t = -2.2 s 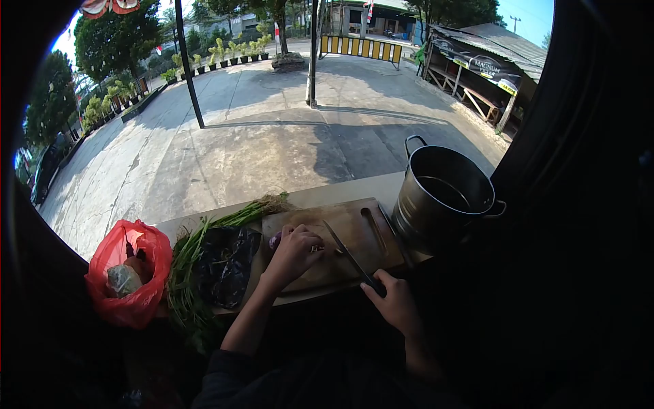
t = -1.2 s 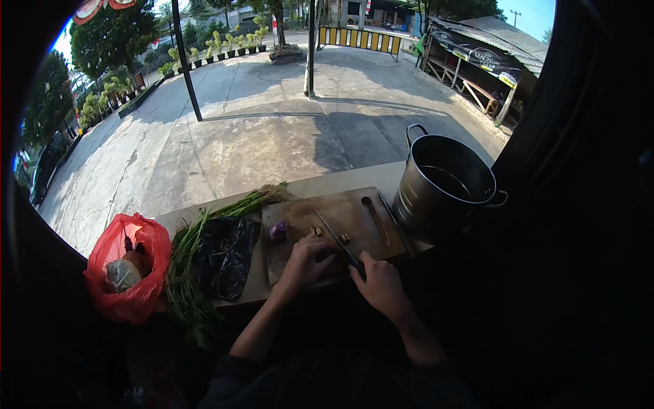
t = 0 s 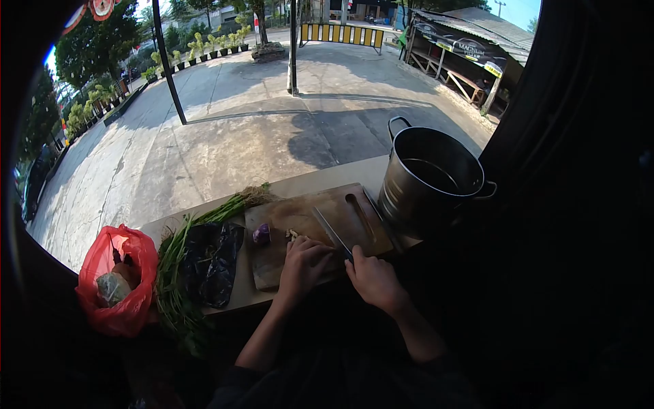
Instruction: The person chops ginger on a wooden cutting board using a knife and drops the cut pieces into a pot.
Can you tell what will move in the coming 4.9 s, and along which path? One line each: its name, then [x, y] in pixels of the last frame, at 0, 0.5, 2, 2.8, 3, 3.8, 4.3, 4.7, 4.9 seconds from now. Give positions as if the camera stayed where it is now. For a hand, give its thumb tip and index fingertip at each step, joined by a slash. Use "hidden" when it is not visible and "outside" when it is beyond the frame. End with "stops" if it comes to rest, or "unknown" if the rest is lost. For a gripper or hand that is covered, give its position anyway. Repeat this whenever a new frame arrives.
black-handled kitchen knife: [337, 240] [334, 242] [329, 242] [329, 241] [336, 238] [410, 174] [459, 160] [446, 159] [425, 165]
small ginger piece: hidden hidden [325, 248] [336, 240] [344, 237] [413, 169] hidden hidden hidden
left hand: [331, 258]/[331, 251] [329, 255]/[330, 246] [324, 253]/[320, 249] [322, 254]/[320, 243] [328, 252]/[331, 243] [415, 153]/[415, 148] [459, 155]/[460, 146] [441, 124]/[429, 116] [389, 124]/[388, 117]
right hand: [347, 262]/[358, 261] [343, 269]/[353, 266] [339, 271]/[350, 267] [352, 264]/[361, 255] [360, 263]/[369, 254] [428, 203]/[439, 193] [465, 180]/[476, 177] [456, 189]/[466, 191] [437, 194]/[448, 199]

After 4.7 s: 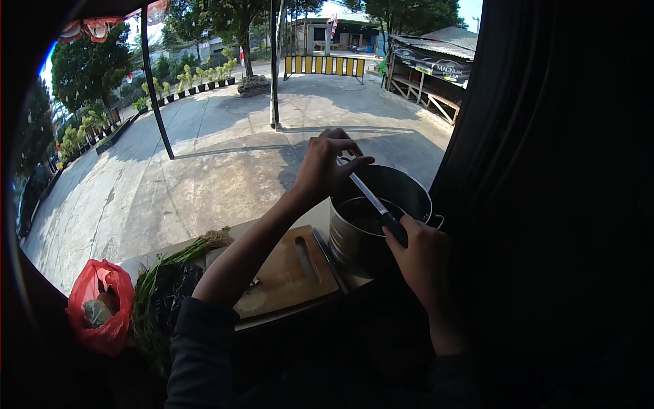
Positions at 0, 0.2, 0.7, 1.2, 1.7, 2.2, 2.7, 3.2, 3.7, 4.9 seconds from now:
black-handled kitchen knife: [373, 200] [346, 211] [279, 265] [299, 286] [281, 282] [279, 285] [278, 282] [274, 279] [274, 278] [270, 275]
small ginger piece: hidden hidden [247, 275] hidden hidden hidden [275, 285] stops
left hand: [367, 164]/[356, 157] [307, 173]/[307, 165] [257, 281]/[256, 271] [278, 290]/[272, 287] [276, 292]/[274, 285] [277, 291]/[274, 286] [276, 292]/[270, 283] stops
right hand: [385, 231]/[399, 232] [359, 239]/[375, 243] [294, 285]/[308, 284] [310, 307]/[323, 311] [291, 303]/[301, 299] [288, 305]/[299, 301] [288, 303]/[299, 297] [284, 303]/[293, 296] [285, 298]/[295, 292] [285, 293]/[295, 291]

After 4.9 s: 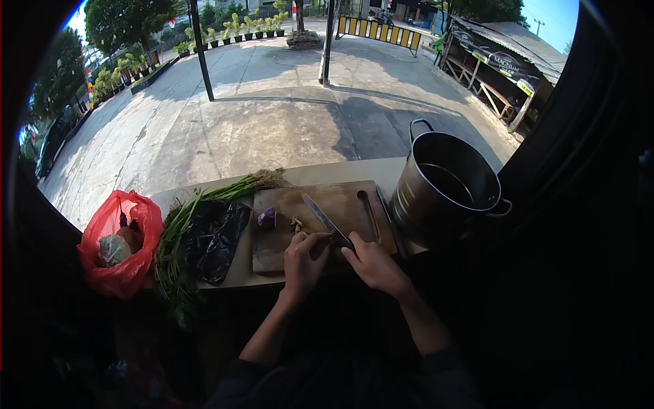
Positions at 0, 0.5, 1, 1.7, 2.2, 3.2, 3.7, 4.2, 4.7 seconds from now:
black-handled kitchen knife: [331, 226] [350, 222] [380, 200] [428, 162] [502, 138] [486, 136] [368, 179] [330, 225] [369, 232]
small ginger piece: [332, 236] [340, 247] [368, 231] [418, 200] [487, 169] hidden hidden hidden hidden
left hand: [328, 246]/[326, 235] [339, 247]/[341, 239] [339, 242]/[339, 236] [415, 212]/[411, 195] [485, 174]/[481, 164] [448, 155]/[461, 153] [318, 181]/[319, 173] [318, 206]/[317, 192] [428, 185]/[432, 178]
right hand: [345, 248]/[354, 247] [361, 246]/[365, 253] unknown

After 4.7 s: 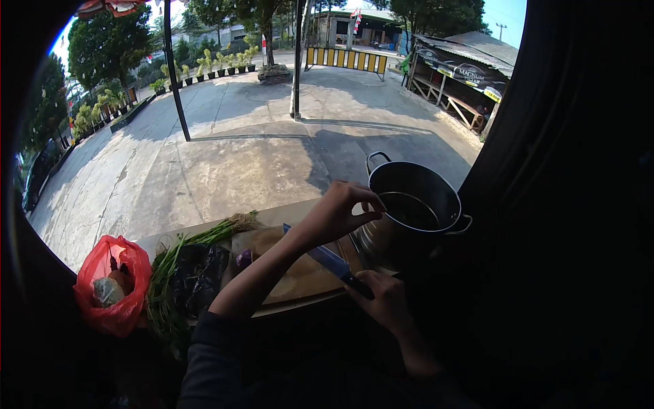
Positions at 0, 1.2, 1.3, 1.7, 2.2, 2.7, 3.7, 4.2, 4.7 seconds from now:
black-handled kitchen knife: [334, 264] [319, 256] [318, 256] [315, 266] [315, 264] [312, 266] stops
small ginger piece: hidden [277, 270] [278, 269] [307, 272] [309, 271] [309, 274] hidden hidden [310, 275]
left hand: [380, 216]/[384, 210] [272, 259]/[274, 254] [276, 260]/[277, 254] [305, 276]/[305, 271] stops
right hand: [349, 288]/[358, 279] [329, 278]/[336, 275] [329, 277]/[336, 275] [325, 286]/[335, 287] [328, 285]/[337, 287] [323, 282]/[335, 286] [320, 287]/[333, 290] [315, 289]/[329, 290] [325, 278]/[338, 284]

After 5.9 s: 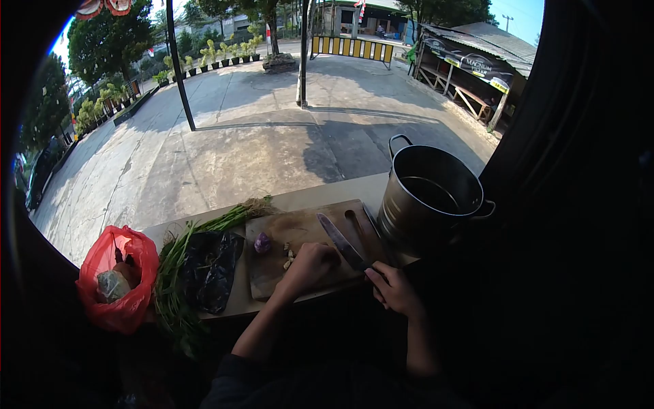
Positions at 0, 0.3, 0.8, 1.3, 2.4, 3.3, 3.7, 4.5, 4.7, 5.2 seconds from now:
black-handled kitchen knife: [348, 253] [351, 252] [351, 256] [372, 239] [431, 193] [320, 249] [340, 258] [329, 251] [335, 252] [328, 257]
small ginger piece: hidden hidden hidden hidden hidden [291, 254] [303, 257] [330, 263] [330, 262] hidden
left hand: [332, 263]/[338, 259] [320, 250]/[323, 240] [326, 264]/[329, 258] [368, 212]/[369, 205] [429, 147]/[434, 140] [287, 245]/[281, 242] [316, 254]/[317, 249] [326, 264]/[325, 257] stops
right hand: [367, 270]/[370, 283] [370, 271]/[370, 283] [369, 274]/[370, 285] [385, 269]/[398, 257] [441, 218]/[454, 213] [336, 272]/[347, 267] [350, 277]/[361, 276] [337, 266]/[349, 267] [342, 267]/[356, 268] [335, 279]/[348, 279]

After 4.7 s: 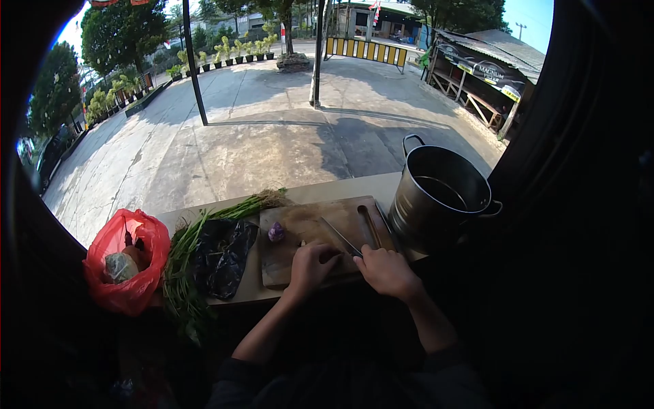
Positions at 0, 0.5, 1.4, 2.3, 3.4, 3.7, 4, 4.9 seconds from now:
black-handled kitchen knife: [347, 243] [340, 248] [339, 247] [356, 236] [475, 172] [473, 166] [454, 168] [352, 236]
small ginger piece: [341, 254] hidden hidden hidden [446, 148] hidden hidden hidden
left hand: [338, 259]/[337, 250] [337, 259]/[337, 250] [332, 260]/[334, 252] [345, 254]/[344, 245] [444, 145]/[445, 140] [440, 155]/[447, 151] [394, 150]/[402, 149] [304, 252]/[303, 248]
right hand: [354, 258]/[367, 260] [347, 270]/[359, 271] [344, 270]/[355, 272] [366, 260]/[371, 270] [476, 207]/[486, 206] [476, 202]/[486, 202] [457, 198]/[461, 205] [360, 255]/[368, 260]

